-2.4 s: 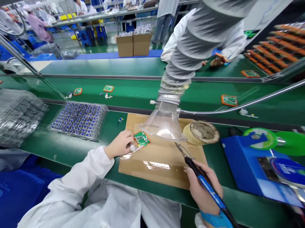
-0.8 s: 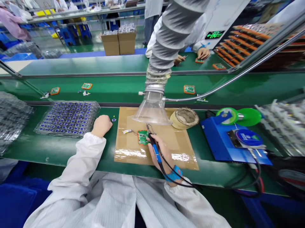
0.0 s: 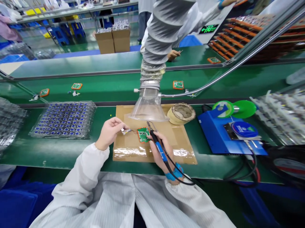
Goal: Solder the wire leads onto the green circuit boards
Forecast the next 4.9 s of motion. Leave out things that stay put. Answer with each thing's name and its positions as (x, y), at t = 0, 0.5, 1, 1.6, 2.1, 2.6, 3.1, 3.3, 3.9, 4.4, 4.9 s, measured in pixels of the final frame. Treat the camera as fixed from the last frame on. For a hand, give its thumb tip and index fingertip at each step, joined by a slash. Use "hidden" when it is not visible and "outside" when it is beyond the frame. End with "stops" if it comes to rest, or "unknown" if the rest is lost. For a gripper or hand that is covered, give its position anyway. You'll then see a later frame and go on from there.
blue and black soldering iron: (159, 146) (159, 144) (160, 145) (173, 151) (170, 151) (168, 150) (166, 151) stops
left hand: (126, 124)/(122, 127) (144, 140)/(141, 141) (140, 137)/(139, 141) (136, 133)/(134, 137) stops
right hand: (150, 141)/(153, 133) (145, 139)/(150, 132) (147, 138)/(152, 133) (160, 143)/(160, 142) (157, 144)/(158, 142) stops

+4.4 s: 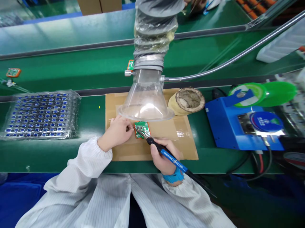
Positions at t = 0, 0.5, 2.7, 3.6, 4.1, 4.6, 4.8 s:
blue and black soldering iron: (163, 152) (164, 153) (199, 122) stops
green circuit board in orange housing: (142, 130) (142, 129) (15, 80) stops
green circuit board in orange housing: (131, 65) (131, 65) (107, 89) (128, 138) (128, 138) (128, 132) (131, 129)
left hand: (131, 128)/(130, 134) (131, 129)/(130, 134) (103, 88)/(101, 93) unknown
right hand: (151, 144)/(154, 143) (152, 145)/(154, 143) (157, 140)/(156, 138) (157, 153)/(154, 150) (148, 145)/(147, 144) (131, 140)/(129, 132) (134, 136)/(130, 129)

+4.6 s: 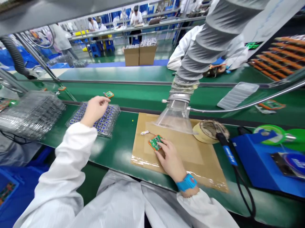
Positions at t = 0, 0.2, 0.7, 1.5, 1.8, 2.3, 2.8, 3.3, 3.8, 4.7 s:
blue and black soldering iron: (227, 149) (227, 149) (227, 149) (235, 152) (225, 169) (177, 159) (183, 156) (192, 162) (186, 162) (186, 163)
green circuit board in orange housing: (156, 142) (159, 141) (159, 137) (164, 140) (164, 140) (166, 139) (164, 139) (164, 141) (164, 139) (166, 137)
small blue wired component: hidden hidden hidden (141, 149) (153, 148) (152, 145) (151, 141) hidden hidden hidden
left hand: (107, 104)/(109, 103) (108, 107)/(110, 107) (109, 106)/(109, 107) (148, 152)/(149, 153) (154, 154)/(156, 157) (163, 160)/(160, 162) (159, 143)/(157, 146) (154, 138)/(153, 141) stops
right hand: (157, 150)/(156, 143) (160, 148)/(157, 142) (162, 146)/(155, 144) (238, 143)/(236, 140) (216, 156)/(221, 156) (164, 152)/(169, 147) (169, 146)/(175, 142) (182, 151)/(180, 151) (175, 151)/(175, 150) (175, 151)/(175, 151)

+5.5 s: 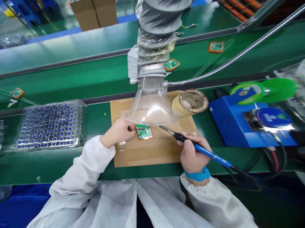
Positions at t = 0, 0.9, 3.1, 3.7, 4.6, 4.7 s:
blue and black soldering iron: (196, 147) (199, 147) (206, 150) (197, 147) (162, 148) (158, 150)
green circuit board in orange housing: (144, 131) (39, 86) stops
green circuit board in orange housing: (172, 65) (172, 65) hidden (140, 140) (137, 146) (137, 146)
left hand: (132, 132)/(131, 136) (88, 105)/(89, 106) (126, 91)/(121, 93) (128, 136)/(128, 138) (121, 140)/(124, 138) (120, 141)/(122, 141)
right hand: (183, 139)/(182, 138) (186, 140)/(184, 139) (190, 143)/(188, 141) (185, 139)/(181, 138) (150, 143)/(149, 133) (147, 145)/(145, 134)

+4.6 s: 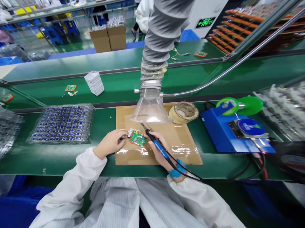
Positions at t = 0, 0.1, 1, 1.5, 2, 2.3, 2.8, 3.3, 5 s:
blue and black soldering iron: (160, 147) (156, 149) (165, 149) (162, 150) (177, 156) (171, 154) (170, 155) (171, 156) (198, 128)
green circuit board in orange housing: (138, 139) (138, 138) (146, 136) (146, 134) (147, 135) (148, 136) (148, 135) (148, 136) (107, 127)
small blue wired component: (121, 139) (118, 140) (131, 141) hidden hidden hidden hidden hidden hidden
left hand: (124, 139)/(127, 137) (123, 140)/(124, 141) (139, 143)/(140, 145) (144, 144)/(144, 146) (137, 136)/(137, 140) (137, 137)/(137, 140) (137, 137)/(136, 140) (136, 137)/(136, 140) (99, 117)/(95, 119)
right hand: (149, 142)/(149, 133) (146, 144)/(145, 135) (154, 145)/(156, 137) (147, 144)/(151, 139) (164, 149)/(164, 145) (159, 148)/(159, 145) (158, 148)/(159, 146) (158, 148)/(159, 146) (176, 127)/(183, 126)

